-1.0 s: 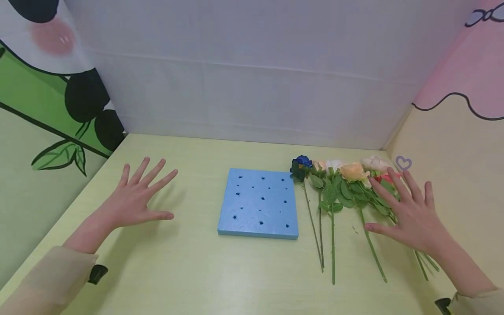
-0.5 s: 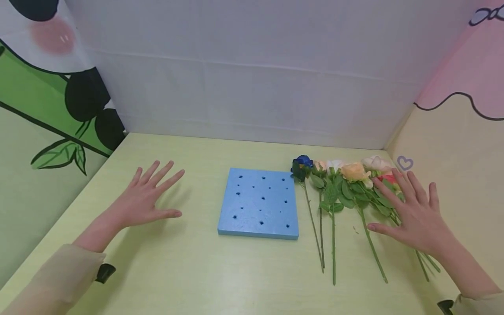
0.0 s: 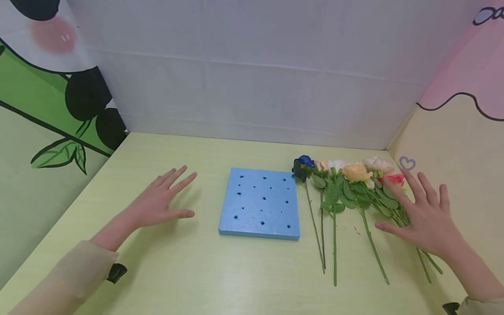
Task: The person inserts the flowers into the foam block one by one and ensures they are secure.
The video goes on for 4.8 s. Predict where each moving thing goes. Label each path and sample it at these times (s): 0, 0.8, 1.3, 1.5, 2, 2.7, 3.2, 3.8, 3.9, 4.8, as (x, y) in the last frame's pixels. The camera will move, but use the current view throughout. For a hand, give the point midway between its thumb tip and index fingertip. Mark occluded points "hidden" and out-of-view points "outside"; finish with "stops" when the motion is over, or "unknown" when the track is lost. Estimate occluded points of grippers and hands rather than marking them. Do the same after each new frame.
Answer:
pale pink rose: (397, 199) (397, 199) (397, 199) (397, 199) (397, 199) (397, 199) (397, 199) (398, 202) (397, 202) (379, 154)
left hand: (189, 193) (209, 198) (215, 202) (217, 203) (219, 205) stops
right hand: (373, 203) (392, 203) (399, 205) (401, 206) (400, 211) (399, 220) (395, 224) (396, 221) (397, 220) (380, 188)

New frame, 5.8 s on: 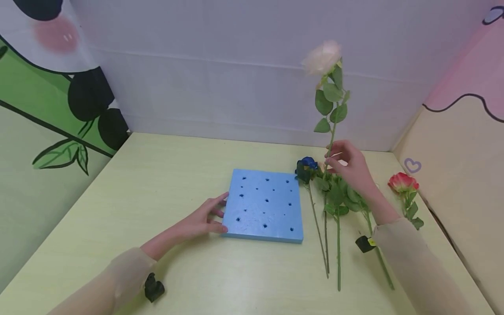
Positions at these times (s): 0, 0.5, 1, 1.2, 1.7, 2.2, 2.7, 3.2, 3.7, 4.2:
pale pink rose: (336, 105) (303, 101) (278, 99) (269, 98) (253, 101) (246, 108) (242, 110) (242, 111) (240, 111) (237, 113)
right hand: (320, 154) (288, 148) (261, 144) (253, 144) (241, 147) (237, 152) (236, 156) (235, 158) stops

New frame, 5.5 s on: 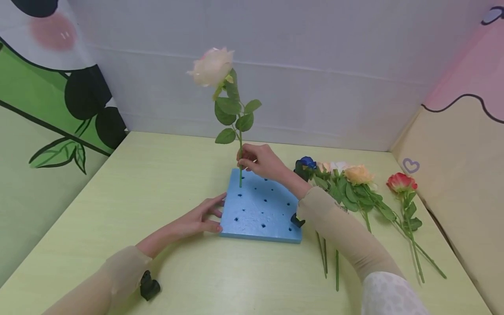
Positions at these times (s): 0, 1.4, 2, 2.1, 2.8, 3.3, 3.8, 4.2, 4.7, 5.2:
right hand: (232, 162) (231, 166) (231, 166) (231, 166) (231, 166) (231, 166) (231, 166) (232, 166) (241, 164) (267, 162)

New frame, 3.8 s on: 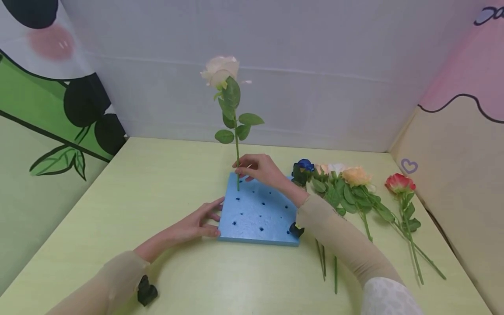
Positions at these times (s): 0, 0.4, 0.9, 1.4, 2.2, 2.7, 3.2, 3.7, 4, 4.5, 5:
right hand: (229, 170) (229, 169) (238, 167) (263, 165) (300, 167) (321, 172) (347, 181) (379, 190) (396, 199) (401, 212) (399, 222)

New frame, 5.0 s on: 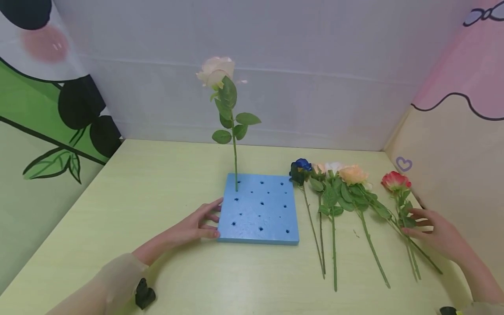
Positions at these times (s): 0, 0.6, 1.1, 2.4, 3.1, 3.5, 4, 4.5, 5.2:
red rose: (402, 218) (402, 217) (400, 215) (375, 168) (344, 158) (326, 155) (299, 147) (278, 141) (269, 136)
right hand: (396, 219) (394, 225) (394, 222) (364, 181) (334, 172) (313, 171) (286, 166) (265, 158) (257, 152)

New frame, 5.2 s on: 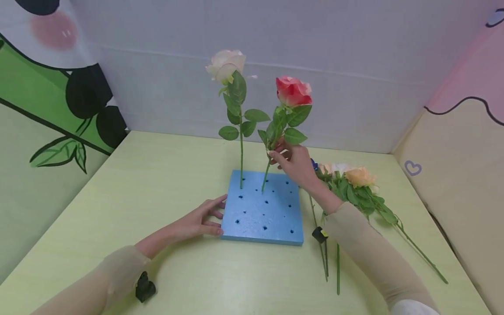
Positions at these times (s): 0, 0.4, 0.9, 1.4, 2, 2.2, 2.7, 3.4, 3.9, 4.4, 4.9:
red rose: (277, 134) (275, 133) (273, 135) (272, 137) (269, 137) stops
right hand: (264, 150) (260, 150) (259, 151) (258, 154) (256, 156) (254, 157) (252, 158) (252, 159) (252, 161) stops

